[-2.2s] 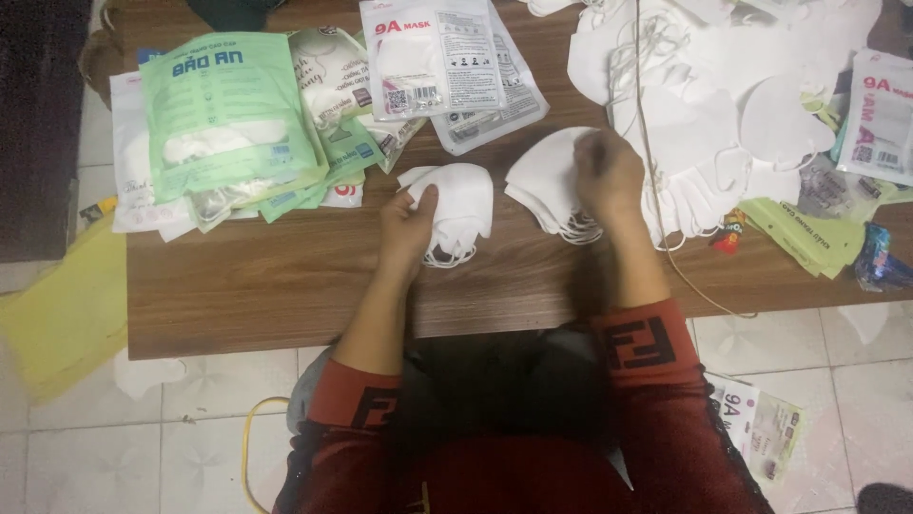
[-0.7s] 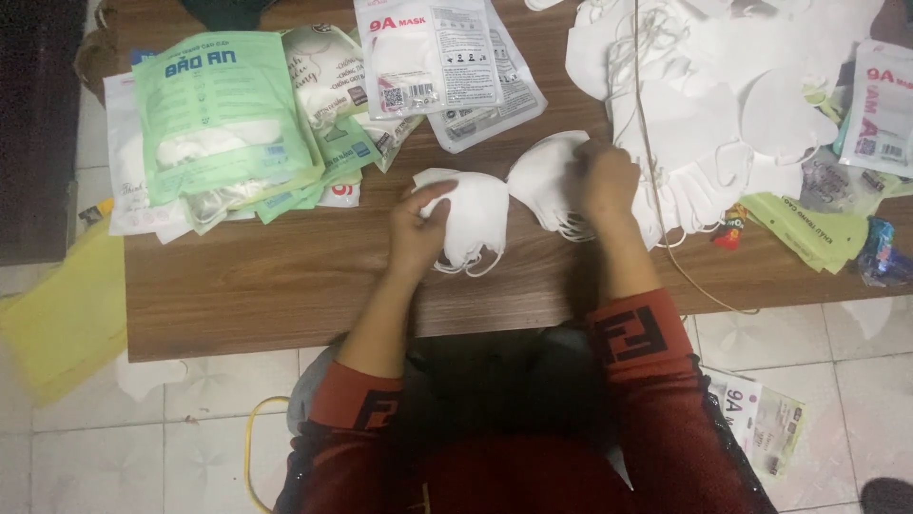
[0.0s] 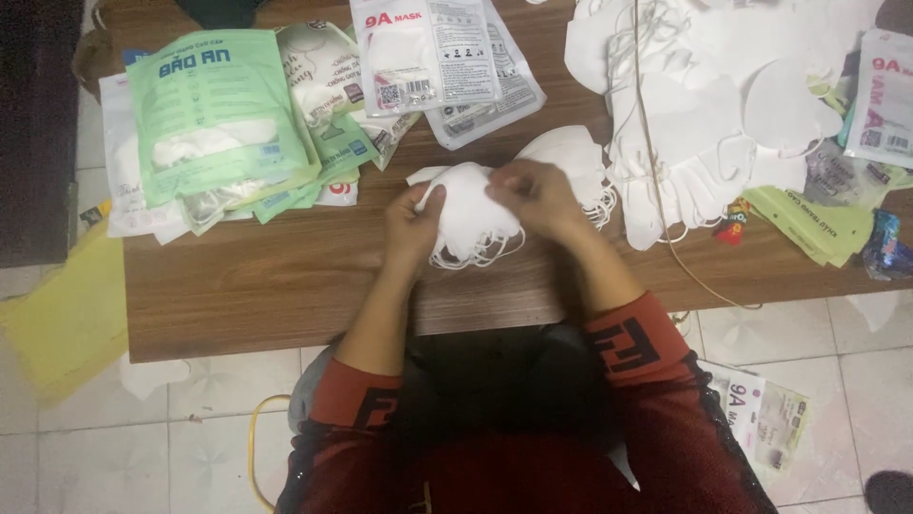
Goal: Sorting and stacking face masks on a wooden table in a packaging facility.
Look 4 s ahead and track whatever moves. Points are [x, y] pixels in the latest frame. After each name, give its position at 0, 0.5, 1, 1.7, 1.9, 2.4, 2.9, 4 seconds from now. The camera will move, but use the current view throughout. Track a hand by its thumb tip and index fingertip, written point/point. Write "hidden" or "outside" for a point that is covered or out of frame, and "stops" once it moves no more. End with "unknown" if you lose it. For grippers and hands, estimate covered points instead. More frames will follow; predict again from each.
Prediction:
white folded mask: [566, 154] [552, 166] [552, 167] [482, 200] [477, 203] [483, 205] [474, 201] hidden
white folded mask: hidden hidden hidden [572, 155] [572, 155] [572, 155] [552, 167] [471, 200]
left hand: [442, 188]/[447, 184] [455, 193]/[459, 192] [451, 193]/[455, 192] [440, 183]/[448, 175] [443, 187]/[446, 171] [467, 204]/[473, 188] [452, 200]/[462, 185] [442, 189]/[440, 173]
right hand: [487, 193]/[489, 180] [563, 177]/[591, 130] [572, 149]/[588, 135] [485, 186]/[498, 174] [473, 189]/[498, 156] [482, 185]/[492, 168] [567, 174]/[587, 137] [548, 151]/[564, 135]

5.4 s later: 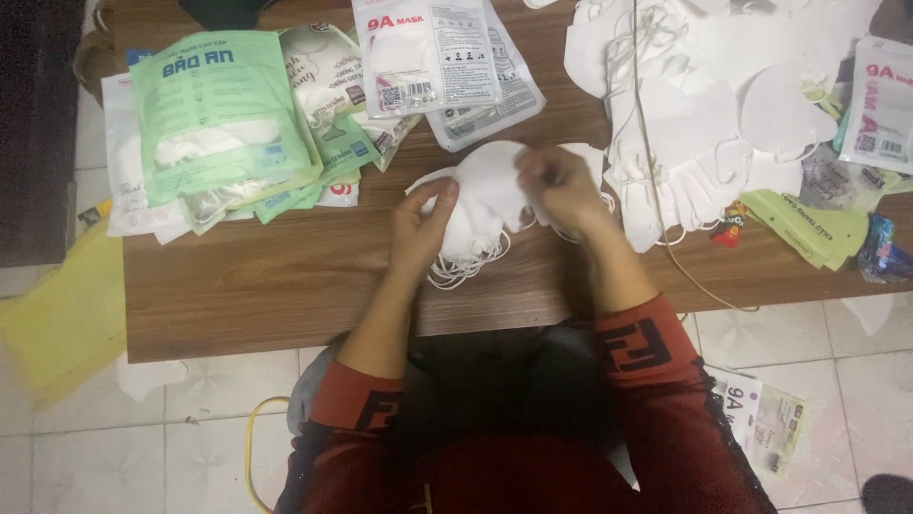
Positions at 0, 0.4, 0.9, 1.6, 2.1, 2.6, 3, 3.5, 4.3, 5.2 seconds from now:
white folded mask: [492, 178] [463, 202] [461, 196] [465, 203] hidden hidden hidden hidden hidden hidden
white folded mask: hidden [565, 170] [540, 172] [557, 159] [475, 187] [474, 199] [476, 203] [474, 204] [458, 205] hidden
white folded mask: hidden hidden hidden hidden [563, 174] [563, 174] [563, 174] [555, 178] [518, 166] [477, 192]
left hand: [451, 183]/[452, 179] [448, 186]/[449, 183] [427, 186]/[408, 150] [437, 193]/[443, 178] [447, 182]/[447, 183] [443, 186]/[446, 180] [447, 185]/[452, 183] [433, 178]/[450, 186] [436, 179]/[442, 180] [434, 180]/[449, 189]
right hand: [518, 184]/[517, 175] [480, 207]/[476, 193] [552, 166]/[573, 152] [572, 139]/[580, 140] [486, 174]/[491, 170] [559, 172]/[581, 145] [555, 182]/[585, 156] [557, 179]/[584, 149] [521, 167]/[533, 148] [504, 173]/[522, 149]

